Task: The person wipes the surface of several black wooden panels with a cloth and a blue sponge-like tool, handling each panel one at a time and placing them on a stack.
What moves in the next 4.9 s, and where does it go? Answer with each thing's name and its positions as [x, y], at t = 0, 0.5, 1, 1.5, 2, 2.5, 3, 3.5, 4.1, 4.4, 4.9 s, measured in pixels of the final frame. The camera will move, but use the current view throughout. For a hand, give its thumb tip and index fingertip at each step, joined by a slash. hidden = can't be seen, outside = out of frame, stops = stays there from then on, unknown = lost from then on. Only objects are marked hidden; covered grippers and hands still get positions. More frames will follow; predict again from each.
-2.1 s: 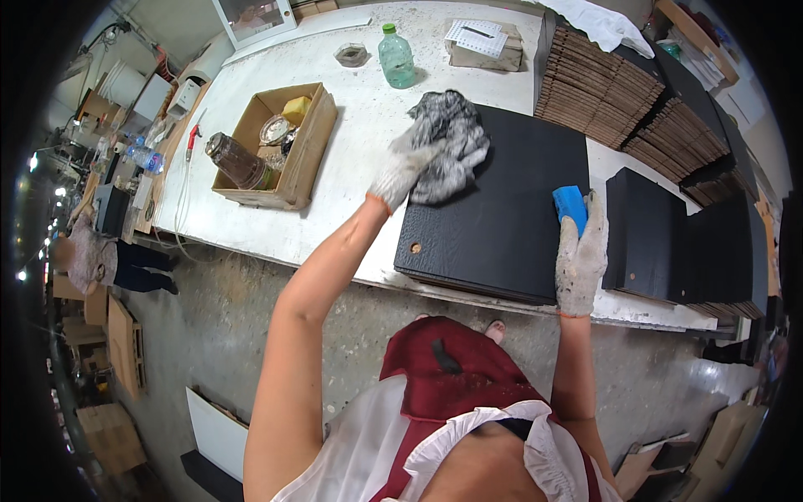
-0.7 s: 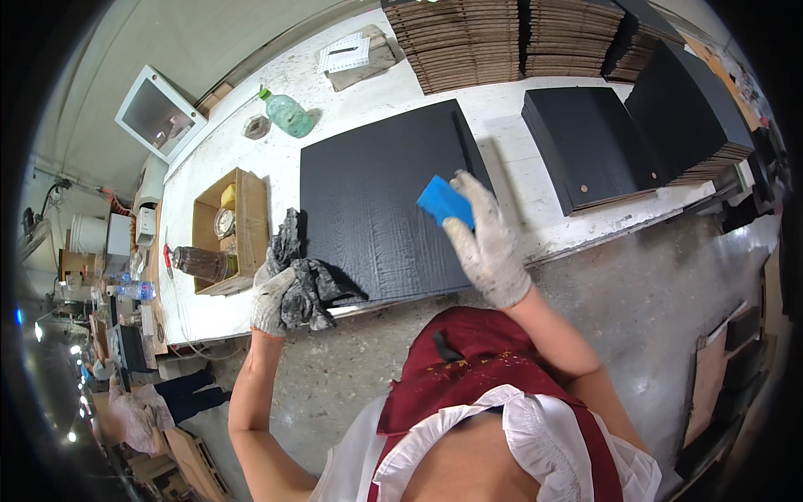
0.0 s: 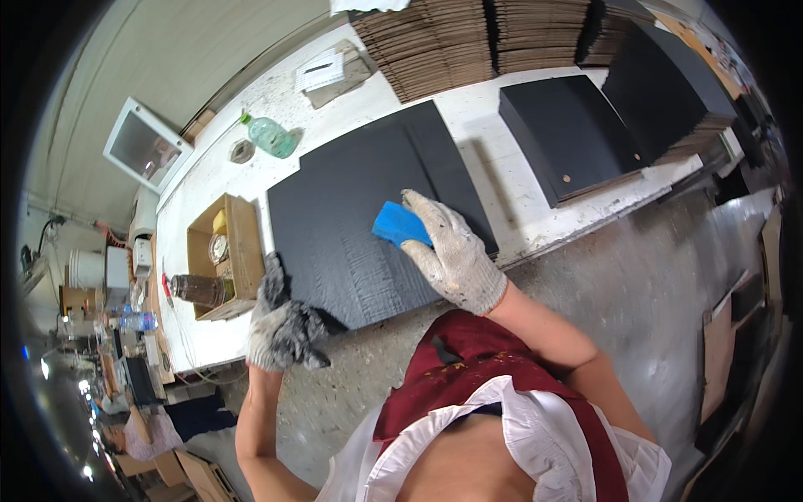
stained grey cloth: [291, 320] [400, 260] [523, 194] [534, 179] [547, 187] [559, 205] [536, 187] [542, 185] [550, 172] [351, 174] [344, 179]
blue sponge tool: [400, 225] [586, 162] [621, 118] [620, 113] [618, 114] [619, 115] [618, 104] [609, 100] [615, 101] [634, 96] [417, 191]
black wooden panel: [361, 220] [490, 172] [568, 133] [569, 125] [570, 126] [571, 129] [568, 133] [565, 129] [572, 126] [556, 123] [556, 123]
left hand: [287, 303]/[284, 279] [392, 229]/[391, 195] [517, 173]/[519, 168] [531, 155]/[527, 148] [539, 171]/[546, 171] [558, 185]/[556, 187] [522, 172]/[533, 165] [528, 170]/[537, 165] [542, 147]/[532, 132] [353, 164]/[347, 135] [346, 198]/[348, 157]
right hand: [408, 246]/[413, 193] [605, 171]/[600, 144] [635, 121]/[626, 107] [631, 114]/[624, 103] [629, 116]/[623, 106] [629, 116]/[624, 105] [625, 102]/[619, 95] [618, 97]/[617, 92] [621, 99]/[621, 92] [637, 98]/[640, 91] [438, 205]/[440, 171]

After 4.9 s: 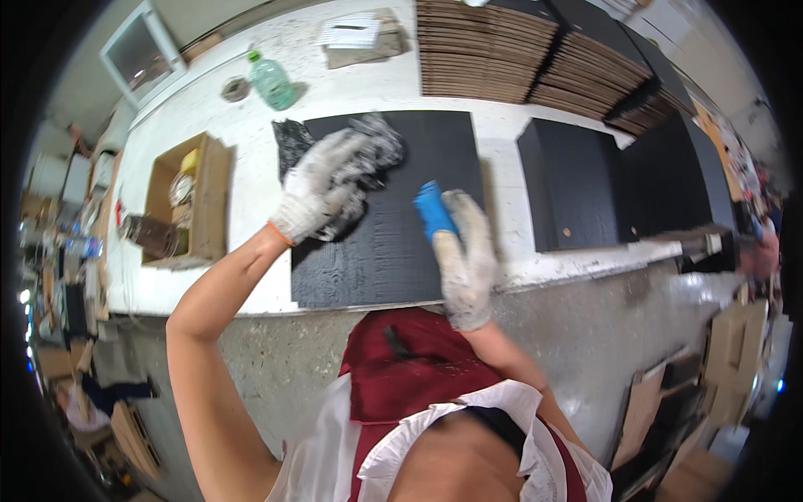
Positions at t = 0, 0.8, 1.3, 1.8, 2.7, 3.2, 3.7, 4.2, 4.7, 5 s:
stained grey cloth: [351, 163] [357, 130] [335, 253] [366, 232] [458, 289] [469, 302] [486, 276] [489, 278] [484, 278] [478, 276]
blue sponge tool: [434, 211] [456, 213] [474, 209] [502, 203] [518, 214] [288, 302] [294, 149] [269, 172] [337, 116] [492, 113]
black wooden panel: [386, 211] [382, 217] [390, 204] [388, 211] [377, 206] [375, 192] [372, 221] [357, 218] [372, 203] [387, 201]
left hand: [347, 185]/[365, 140] [362, 138]/[363, 103] [317, 287]/[325, 239] [347, 235]/[348, 188] [441, 312]/[473, 279] [460, 307]/[475, 275] [456, 306]/[480, 290] [457, 313]/[483, 284] [444, 317]/[477, 289] [438, 310]/[472, 284]
right hand: [453, 234]/[465, 198] [462, 237]/[481, 207] [484, 227]/[496, 197] [528, 219]/[513, 191] [541, 235]/[519, 203] [318, 314]/[291, 306] [305, 156]/[295, 145] [283, 181]/[274, 163] [344, 116]/[343, 105] [501, 118]/[495, 107]

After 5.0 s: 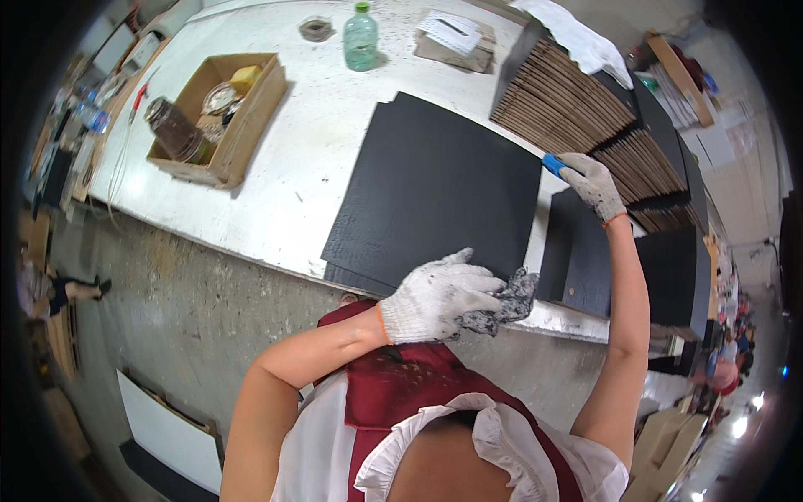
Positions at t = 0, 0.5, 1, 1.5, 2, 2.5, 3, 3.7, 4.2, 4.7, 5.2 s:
stained grey cloth: [504, 301] [489, 325] [414, 147] [423, 141] [425, 144] [398, 172] [308, 134] [323, 171] [316, 258] [260, 196] [424, 123]
blue sponge tool: [555, 166] [535, 212] [527, 338] [388, 282] [460, 307] [545, 235] [490, 209] [607, 170] [536, 169] [515, 225] [520, 229]
black wooden panel: [437, 201] [440, 209] [442, 217] [426, 220] [436, 220] [438, 209] [391, 200] [494, 160] [440, 213] [430, 207] [425, 218]
left hand: [454, 319]/[498, 307] [438, 332]/[477, 328] [418, 140]/[427, 113] [417, 153]/[432, 123] [416, 152]/[430, 123] [374, 196]/[399, 161] [302, 146]/[310, 127] [348, 145]/[354, 96] [299, 246]/[342, 227] [291, 203]/[288, 149] [430, 144]/[441, 112]
right hand: [562, 174]/[558, 161] [531, 233]/[541, 213] [524, 361]/[533, 341] [407, 313]/[394, 290] [468, 333]/[457, 314] [549, 254]/[561, 229] [493, 226]/[507, 202] [617, 186]/[602, 166] [552, 179]/[551, 158] [519, 238]/[536, 215] [527, 244]/[544, 222]

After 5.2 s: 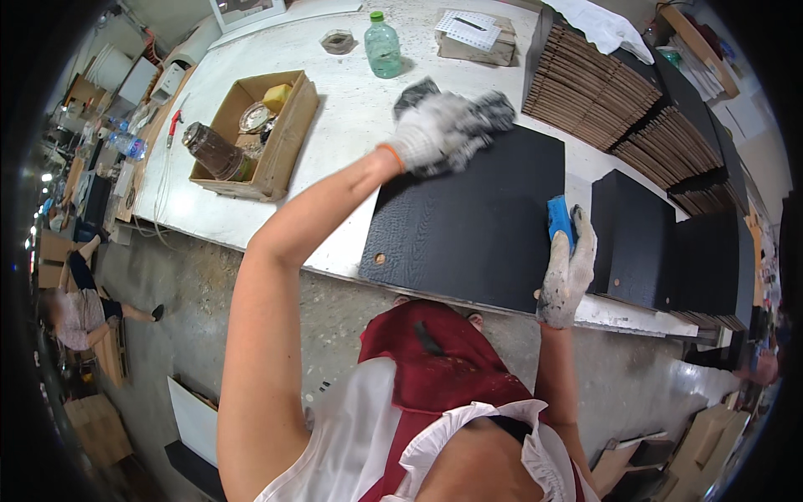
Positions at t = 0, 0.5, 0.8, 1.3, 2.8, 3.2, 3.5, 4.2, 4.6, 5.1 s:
stained grey cloth: [458, 123] [429, 151] [552, 173] [392, 197] [453, 203] [469, 162] [518, 287] [520, 307] [530, 293] [530, 309]
blue sponge tool: [560, 221] [580, 229] [601, 248] [566, 225] [564, 218] [562, 217] [576, 216] [366, 239] [408, 114] [361, 266]
black wooden panel: [467, 216] [472, 209] [473, 212] [470, 210] [474, 215] [477, 213] [464, 206] [449, 181] [453, 209] [464, 181]
left hand: [466, 143]/[473, 110] [429, 166]/[443, 129] [568, 205]/[582, 182] [401, 213]/[401, 176] [449, 217]/[453, 156] [467, 173]/[483, 139] [503, 310]/[533, 289] [502, 315]/[537, 297] [493, 318]/[537, 298] [499, 313]/[526, 292]
right hand: [567, 235]/[583, 213] [580, 249]/[604, 227] [592, 268]/[625, 252] [573, 240]/[591, 215] [569, 231]/[587, 208] [567, 229]/[586, 207] [580, 229]/[596, 207] [398, 246]/[372, 230] [418, 125]/[410, 111] [387, 282]/[367, 265]

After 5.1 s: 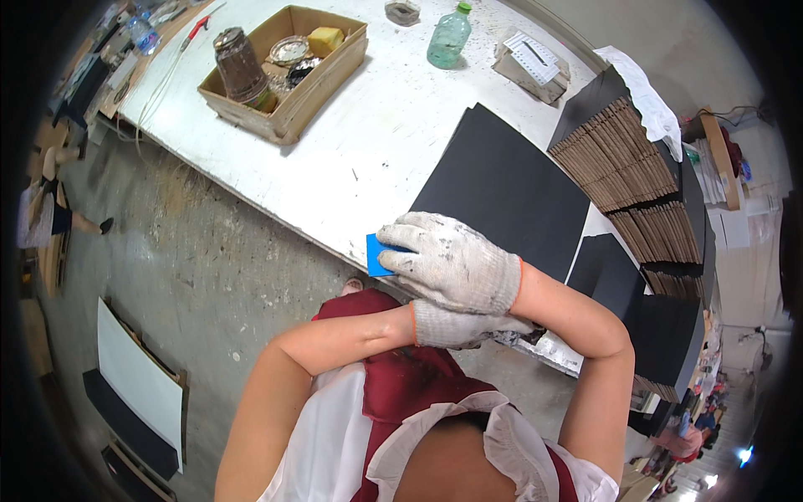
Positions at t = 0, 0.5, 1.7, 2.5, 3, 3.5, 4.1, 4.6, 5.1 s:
stained grey cloth: [514, 334] [524, 322] [504, 337] [481, 171] [468, 167] [472, 164] [478, 166] [481, 168] [487, 165]
blue sponge tool: [383, 255] [478, 93] [543, 316] [473, 311] [442, 296] [545, 318] [556, 335] [468, 297] [430, 245]
black wooden panel: [502, 201] [489, 208] [515, 232] [494, 234] [500, 232] [506, 239] [508, 237] [494, 229] [498, 226]
left hand: [485, 331]/[514, 318] [478, 328]/[527, 326] [472, 343]/[497, 335] [476, 180]/[497, 149] [467, 174]/[493, 148] [467, 173]/[489, 145] [471, 174]/[492, 145] [481, 180]/[500, 147] [485, 181]/[504, 148]
right hand: [406, 279]/[391, 256] [484, 92]/[484, 86] [535, 337]/[554, 317] [475, 340]/[472, 319] [455, 336]/[450, 310] [539, 344]/[551, 326] [549, 354]/[558, 337] [471, 331]/[475, 306] [435, 282]/[434, 257]

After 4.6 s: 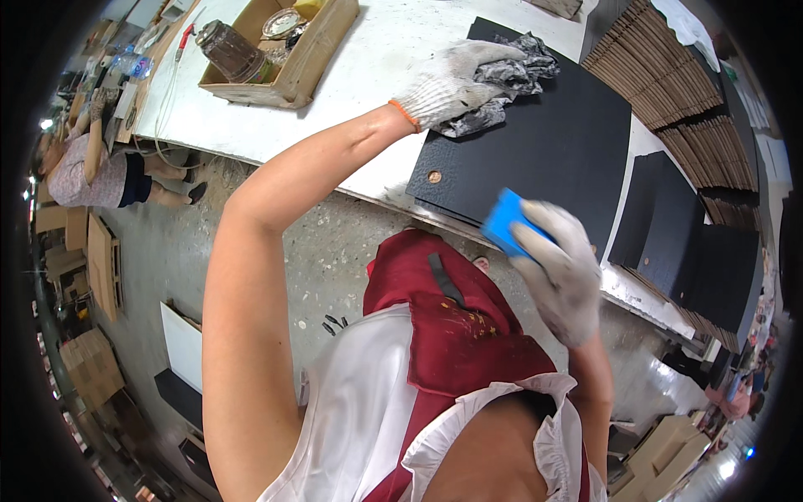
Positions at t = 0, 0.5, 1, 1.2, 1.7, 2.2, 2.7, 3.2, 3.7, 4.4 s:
stained grey cloth: [504, 83] [510, 79] [496, 132] [472, 182] [463, 52] [425, 200] [359, 155] [621, 193] [630, 219] [639, 234]
blue sponge tool: [511, 223] [456, 169] [633, 199] [628, 195] [611, 180] [608, 179] [577, 206] [681, 294] [693, 273] [695, 270]
black wooden panel: [529, 144] [533, 139] [536, 165] [526, 186] [527, 147] [527, 151] [512, 148] [671, 236] [674, 235] [674, 241]
left hand: [507, 95]/[519, 57] [512, 96]/[524, 57] [484, 159]/[506, 116] [452, 206]/[473, 156] [470, 50]/[466, 30] [412, 235]/[407, 167] [347, 170]/[380, 135] [619, 197]/[637, 173] [633, 215]/[637, 211] [643, 220]/[642, 226]
right hand: [519, 264]/[518, 233] [470, 210]/[463, 181] [635, 217]/[644, 197] [634, 210]/[643, 192] [611, 191]/[629, 175] [607, 191]/[629, 175] [578, 230]/[594, 198] [686, 313]/[690, 290] [699, 284]/[697, 268] [701, 279]/[699, 266]

